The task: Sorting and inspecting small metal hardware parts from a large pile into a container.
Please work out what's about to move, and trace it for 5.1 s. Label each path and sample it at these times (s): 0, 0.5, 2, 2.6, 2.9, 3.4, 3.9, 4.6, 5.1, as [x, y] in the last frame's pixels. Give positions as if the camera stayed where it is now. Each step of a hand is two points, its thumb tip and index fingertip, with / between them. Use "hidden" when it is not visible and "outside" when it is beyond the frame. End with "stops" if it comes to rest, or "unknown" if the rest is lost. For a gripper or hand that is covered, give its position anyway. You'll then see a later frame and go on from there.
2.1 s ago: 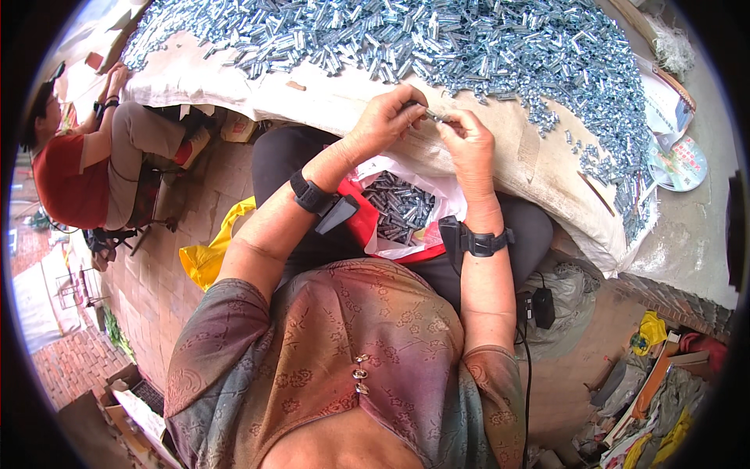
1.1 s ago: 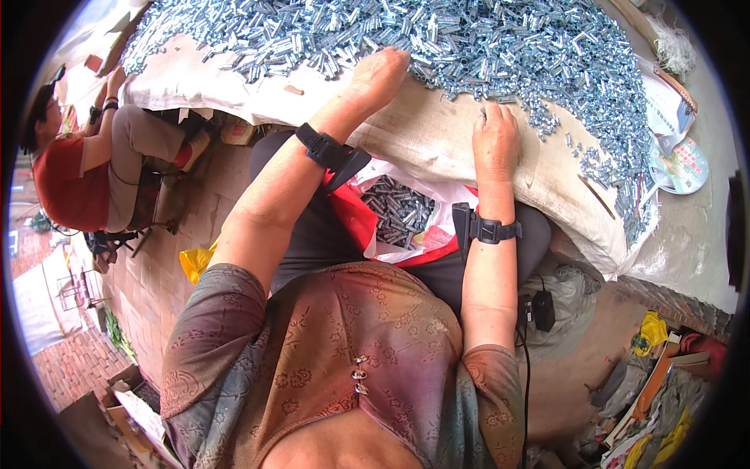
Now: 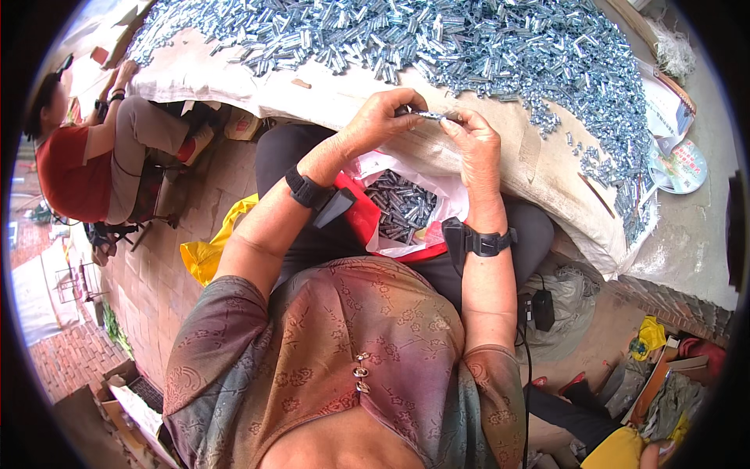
silver metal sleeve: hidden hidden [397, 96] [419, 115] [420, 115] [444, 127] hidden hidden hidden
silver metal sleeve: hidden hidden hidden hidden hidden hidden hidden [408, 78] [410, 94]
left hand: [421, 121]/[424, 112] [425, 111]/[426, 111] [390, 99]/[393, 90] [412, 121]/[416, 113] [415, 118]/[417, 112] [433, 131]/[439, 123] [434, 129]/[436, 125] [390, 79]/[397, 76] [410, 95]/[416, 89]
right hand: [443, 122]/[447, 111] [436, 125]/[441, 114] [447, 110]/[450, 101] [434, 121]/[438, 107] [436, 124]/[439, 110] [446, 136]/[444, 125] [483, 100]/[488, 95] [478, 98]/[476, 89] [441, 112]/[443, 100]

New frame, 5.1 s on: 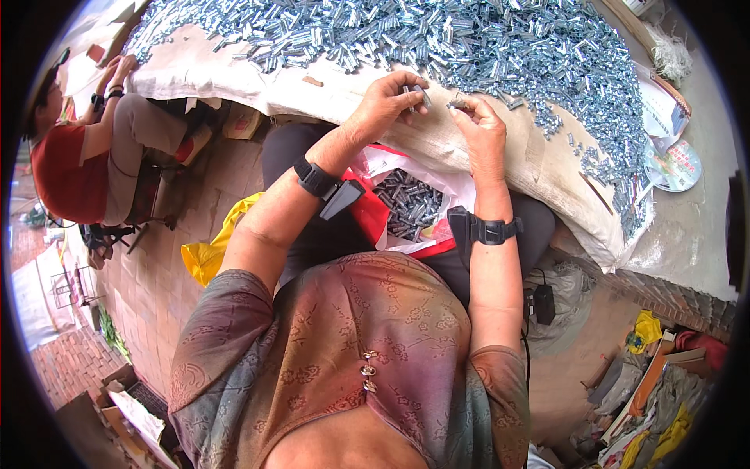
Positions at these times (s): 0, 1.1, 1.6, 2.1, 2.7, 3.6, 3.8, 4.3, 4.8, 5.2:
silver metal sleeve: [422, 95] [455, 128] hidden hidden hidden hidden hidden hidden hidden hidden
silver metal sleeve: hidden hidden hidden [428, 95] [432, 113] [459, 117] hidden hidden hidden hidden
silver metal sleeve: hidden hidden hidden hidden hidden hidden hidden hidden [440, 83] [413, 83]
small metal cone nut: hidden hidden hidden [464, 97] [452, 116] hidden hidden hidden hidden hidden
left hand: [423, 96]/[427, 90] [443, 131]/[446, 124] [430, 113]/[436, 104] [419, 96]/[423, 90] [424, 119]/[427, 111] [442, 135]/[448, 127] [438, 117]/[440, 113] [435, 71]/[438, 72] [433, 76]/[434, 74] [420, 89]/[424, 75]
right hand: [452, 112]/[454, 101] [456, 135]/[456, 125] [465, 97]/[470, 85] [468, 104]/[467, 96] [445, 123]/[448, 113] [463, 122]/[464, 114] [461, 101]/[471, 91] [464, 93]/[466, 89] [457, 87]/[456, 86] [467, 108]/[466, 99]

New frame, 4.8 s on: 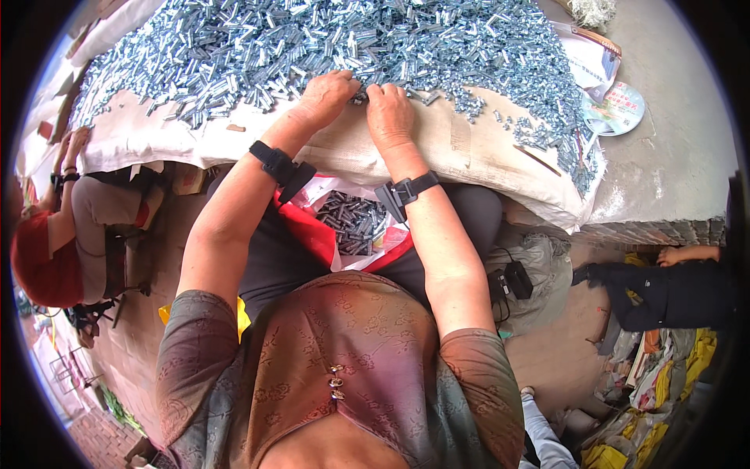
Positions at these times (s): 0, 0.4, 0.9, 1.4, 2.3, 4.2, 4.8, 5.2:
silver metal sleeve: [357, 97] [330, 105] [347, 122] [350, 126] hidden hidden hidden hidden
silver metal sleeve: hidden hidden hidden hidden [341, 93] [360, 143] hidden hidden
small metal cone nut: hidden [385, 109] [367, 124] [367, 126] hidden hidden hidden hidden
left hand: [349, 92]/[351, 90] [338, 108]/[340, 94] [339, 116]/[344, 113] [343, 119]/[347, 117] [332, 96]/[341, 87] [353, 148]/[355, 143] [383, 92]/[381, 88] [397, 88]/[394, 85]
right hand: [375, 97]/[373, 96] [387, 115]/[384, 106] [365, 132]/[367, 117] [365, 134]/[364, 121] [366, 106]/[361, 99] [366, 151]/[368, 144] [420, 107]/[425, 91] [420, 103]/[422, 94]

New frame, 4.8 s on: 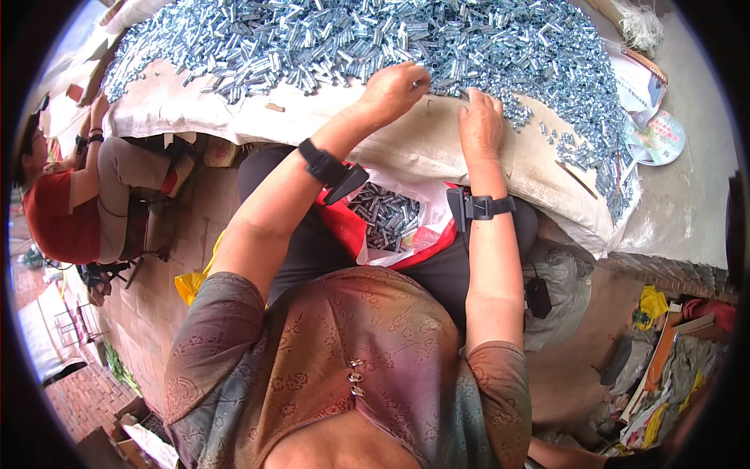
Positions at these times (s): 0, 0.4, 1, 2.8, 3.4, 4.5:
silver metal sleeve: hidden hidden [385, 113] [392, 142] [377, 117] [391, 123]
left hand: [426, 88]/[425, 84] [440, 85]/[438, 82] [387, 114]/[388, 110] [388, 137]/[391, 136] [379, 117]/[383, 113] [381, 118]/[385, 120]
right hand: [463, 108]/[469, 92] [463, 104]/[466, 95] [435, 110]/[438, 100] [414, 148]/[414, 141] [498, 117]/[506, 110] [406, 130]/[407, 121]

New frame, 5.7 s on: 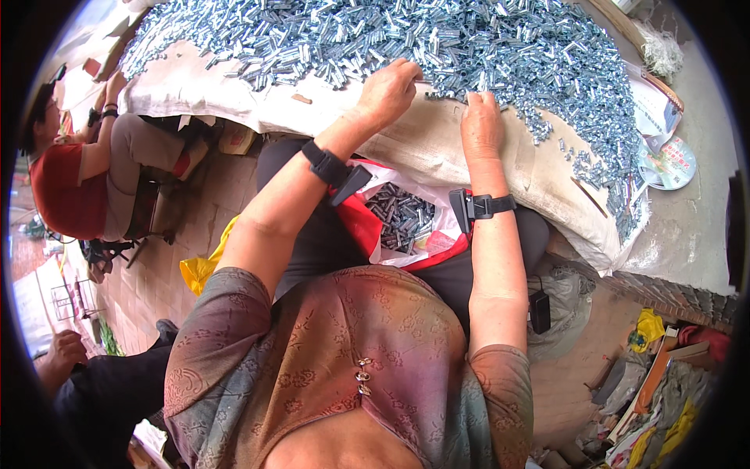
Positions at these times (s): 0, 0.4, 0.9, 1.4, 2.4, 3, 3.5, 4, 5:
silver metal sleeve: hidden hidden [400, 92] [414, 117] [415, 121] [438, 137] hidden hidden hidden
left hand: [408, 80]/[416, 77] [422, 83]/[423, 81] [402, 97]/[408, 85] [404, 110]/[408, 105] [405, 115]/[409, 110] [424, 137]/[428, 130] [409, 100]/[410, 93] [399, 82]/[402, 74] [411, 134]/[414, 129]
right hand: [470, 105]/[470, 99] [467, 104]/[466, 102] [469, 108]/[469, 103] [427, 126]/[432, 115] [427, 130]/[428, 119] [438, 147]/[438, 137] [434, 101]/[431, 88] [449, 115]/[447, 104] [440, 132]/[442, 122]

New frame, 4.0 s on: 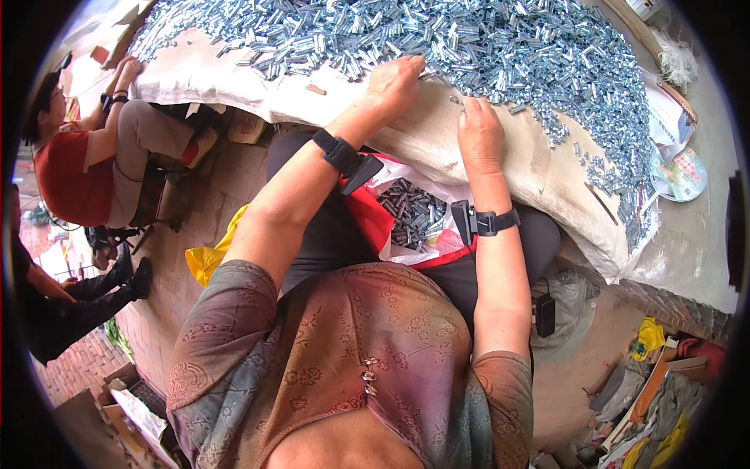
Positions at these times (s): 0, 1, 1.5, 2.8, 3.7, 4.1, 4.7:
silver metal sleeve: hidden hidden hidden [429, 112] [446, 127] hidden hidden
left hand: [415, 77]/[418, 69] [427, 131]/[430, 126] [426, 136]/[427, 126] [428, 106]/[426, 102] [440, 127]/[442, 118] [431, 148]/[433, 144] [418, 191]/[425, 187]
right hand: [465, 113]/[463, 102] [457, 130]/[459, 120] [453, 132]/[455, 126] [451, 124]/[452, 119] [447, 143]/[448, 135] [407, 214]/[408, 211] [389, 235]/[382, 228]

